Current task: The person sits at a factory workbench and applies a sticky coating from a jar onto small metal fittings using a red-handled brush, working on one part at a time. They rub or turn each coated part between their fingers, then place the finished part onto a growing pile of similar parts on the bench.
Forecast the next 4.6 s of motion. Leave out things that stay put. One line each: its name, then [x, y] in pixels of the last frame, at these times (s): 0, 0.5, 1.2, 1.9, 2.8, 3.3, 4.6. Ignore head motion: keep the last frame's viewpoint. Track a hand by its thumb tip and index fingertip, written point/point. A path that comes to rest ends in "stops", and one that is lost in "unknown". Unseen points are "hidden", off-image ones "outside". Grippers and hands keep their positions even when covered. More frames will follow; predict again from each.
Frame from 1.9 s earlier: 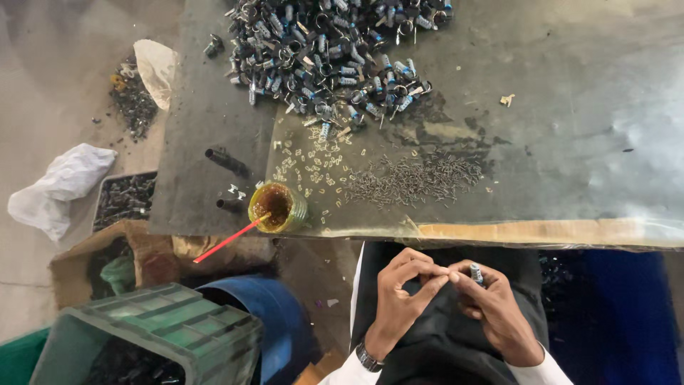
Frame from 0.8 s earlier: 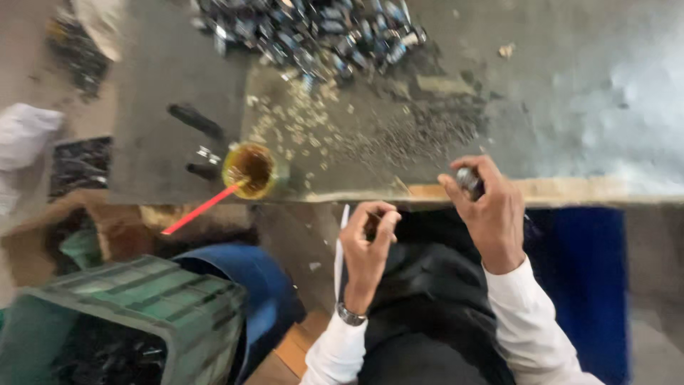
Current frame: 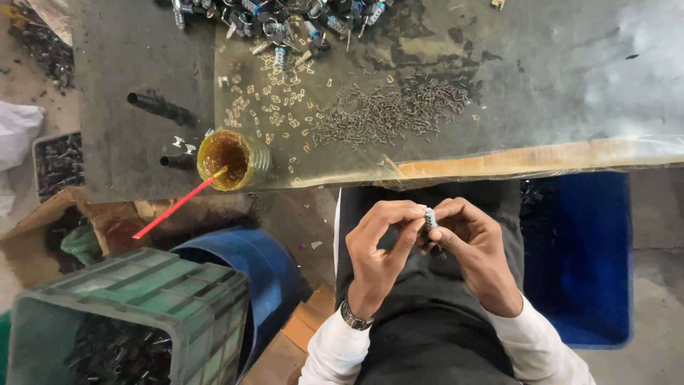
red-handled brush: [181, 203] [181, 203] [181, 203] [181, 203] [326, 234] [343, 229] [196, 196]
left hand: [419, 218]/[416, 210] [430, 222]/[427, 214] [422, 213]/[418, 204] [253, 203]/[222, 198] [313, 249]/[316, 236] [342, 240]/[346, 230] [401, 99]/[398, 92]
right hand: [432, 230]/[431, 222] [441, 232]/[442, 223] [431, 224]/[431, 216] [434, 217]/[428, 215] [444, 236]/[431, 232] [453, 231]/[440, 225] [565, 198]/[573, 187]

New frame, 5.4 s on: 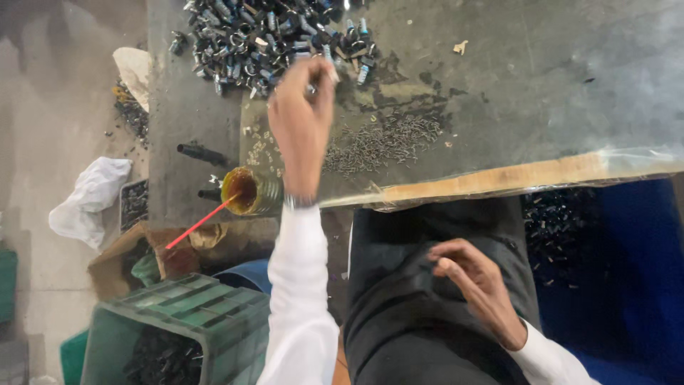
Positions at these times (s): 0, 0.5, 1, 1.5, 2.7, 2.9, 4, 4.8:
red-handled brush: [203, 221] [203, 221] [203, 221] [203, 221] [203, 221] [203, 221] [203, 200] [292, 242]
metal lock cylinder with key: [329, 75] [442, 243] [419, 233] [394, 218] [355, 218] [356, 222] [348, 241] [325, 230]
left hand: [328, 74]/[331, 69] [379, 211]/[383, 205] [368, 198]/[355, 174] [352, 189]/[348, 173] [332, 218]/[328, 214] [332, 222]/[328, 217] [151, 209]/[152, 205] [216, 243]/[234, 238]
right hand: [444, 258]/[433, 250] [439, 248]/[427, 241] [425, 239]/[408, 232] [398, 223]/[388, 219] [359, 222]/[354, 222] [361, 228]/[357, 224] [352, 253]/[347, 241] [327, 241]/[325, 230]

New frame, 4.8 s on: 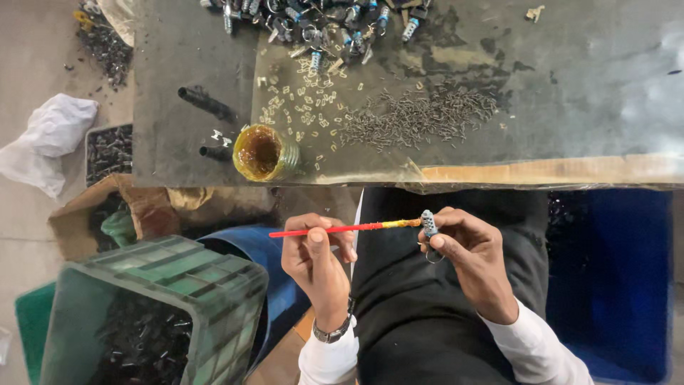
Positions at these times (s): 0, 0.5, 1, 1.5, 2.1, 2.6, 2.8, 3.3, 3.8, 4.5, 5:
red-handled brush: [345, 228] [355, 227] [354, 223] [226, 182] stops
metal lock cylinder with key: [429, 225] [441, 227] [442, 228] [563, 207] hidden hidden hidden hidden hidden hidden hidden
metal lock cylinder with key: hidden hidden hidden hidden hidden [415, 12] [546, 145] [525, 243] [498, 219] [458, 215] [432, 211]
left hand: [313, 232]/[324, 226] [334, 227]/[345, 222] [338, 222]/[344, 221] [215, 199]/[201, 195] [397, 47]/[383, 28] [430, 8]/outside [564, 156]/[545, 146] [520, 192]/[509, 142] [473, 204]/[477, 193] [427, 207]/[429, 201] [418, 212]/[418, 203]
right hand: [433, 239]/[427, 225] [444, 240]/[441, 226] [446, 243]/[442, 229] [561, 218]/[564, 210] [585, 226]/[589, 215] [606, 235]/[607, 220] [602, 247]/[606, 214] [532, 251]/[502, 244] [498, 231]/[483, 216] [466, 212]/[456, 210] [437, 221]/[439, 220]

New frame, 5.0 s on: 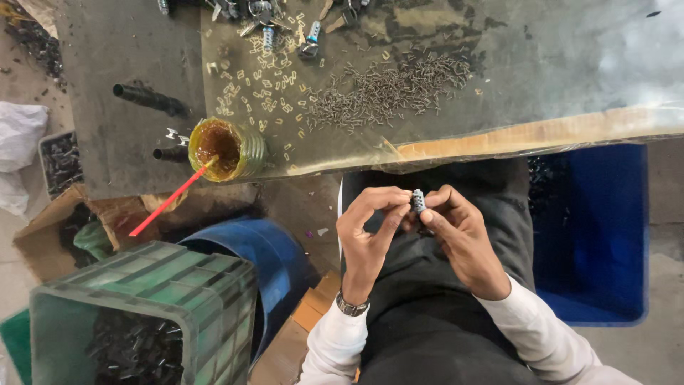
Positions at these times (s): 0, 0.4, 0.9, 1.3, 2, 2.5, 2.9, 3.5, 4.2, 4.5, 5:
red-handled brush: [174, 196] [174, 196] [174, 196] [174, 196] [174, 196] [155, 208] [279, 220] [338, 211] [345, 204] [342, 210] [342, 209]
metal lock cylinder with key: [419, 202] [418, 208] [420, 210] [420, 211] [417, 204] [392, 220] [398, 214] [428, 210] stops
left hand: [404, 206]/[402, 197] [410, 210]/[406, 202] [411, 210]/[408, 202] [411, 211]/[408, 204] [303, 196]/[290, 188] [142, 213]/[141, 204] [262, 229]/[266, 216] [341, 212]/[343, 205] [342, 206]/[343, 199] [334, 210]/[339, 204] [336, 212]/[337, 203]
right hand: [425, 212]/[427, 210] [422, 220]/[428, 217] [423, 221]/[429, 217] [422, 223]/[428, 216] [426, 211]/[428, 210] [401, 227]/[404, 223] [408, 221]/[413, 218] [437, 219]/[442, 215] stops

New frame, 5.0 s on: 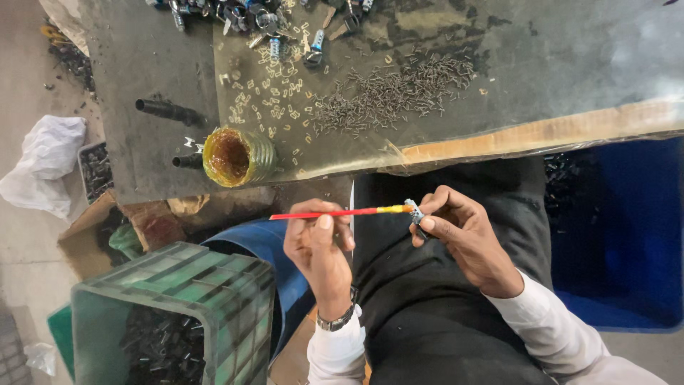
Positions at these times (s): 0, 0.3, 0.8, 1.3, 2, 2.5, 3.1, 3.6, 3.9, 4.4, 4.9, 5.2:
red-handled brush: [341, 213] [344, 210] [234, 218] [207, 196] stops
metal lock cylinder with key: [415, 212] [415, 209] [471, 195] hidden hidden hidden hidden hidden hidden hidden hidden hidden
metal lock cylinder with key: [317, 43] [317, 43] [317, 43] [317, 43] [511, 181] [515, 195] [496, 187] [460, 188] [443, 202] [427, 203] stops
left hand: [323, 217]/[326, 208] [326, 213]/[330, 205] [207, 228]/[211, 218] [327, 154]/[318, 142] [518, 126]/[509, 96] [499, 126]/[487, 88] [480, 129]/[482, 114] [447, 177]/[444, 167] [416, 195]/[411, 184] [395, 205]/[388, 198] stops
right hand: [423, 219]/[426, 217] [424, 216]/[428, 213] [481, 205]/[472, 193] [595, 144]/[617, 131] [575, 160]/[536, 156] [538, 182]/[514, 186] [524, 174]/[500, 174] [474, 183]/[459, 177] [441, 199]/[429, 193] [416, 211]/[411, 210] [411, 214]/[410, 212] [409, 212]/[409, 209]

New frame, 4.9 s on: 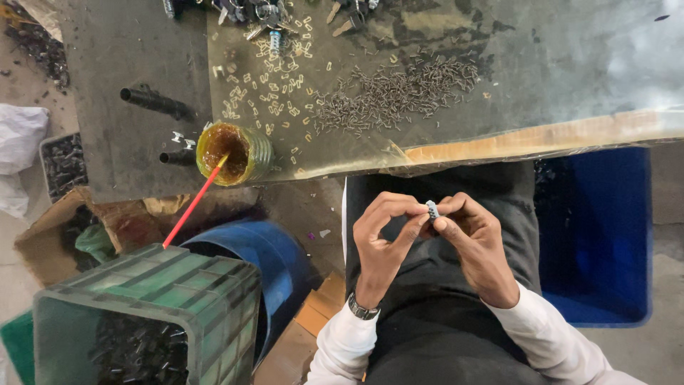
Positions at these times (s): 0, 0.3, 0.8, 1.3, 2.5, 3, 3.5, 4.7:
red-handled brush: [196, 201] [196, 201] [196, 201] [220, 184] [338, 225] [338, 226] [336, 224] [201, 183]
metal lock cylinder with key: [432, 210] [431, 208] [437, 219] [428, 237] [441, 216] [438, 216] [441, 215] [585, 206]
left hand: [425, 214]/[419, 207] [424, 213]/[419, 206] [429, 221]/[423, 214] [223, 207]/[185, 202] [344, 233]/[351, 229] [341, 232]/[347, 231] [339, 232]/[347, 230] [216, 213]/[172, 210]
right hand: [439, 220]/[437, 219] [437, 219]/[436, 216] [443, 227]/[445, 219] [433, 242]/[430, 234] [455, 224]/[452, 221] [452, 224]/[449, 222] [454, 223]/[452, 220] [580, 207]/[579, 201]

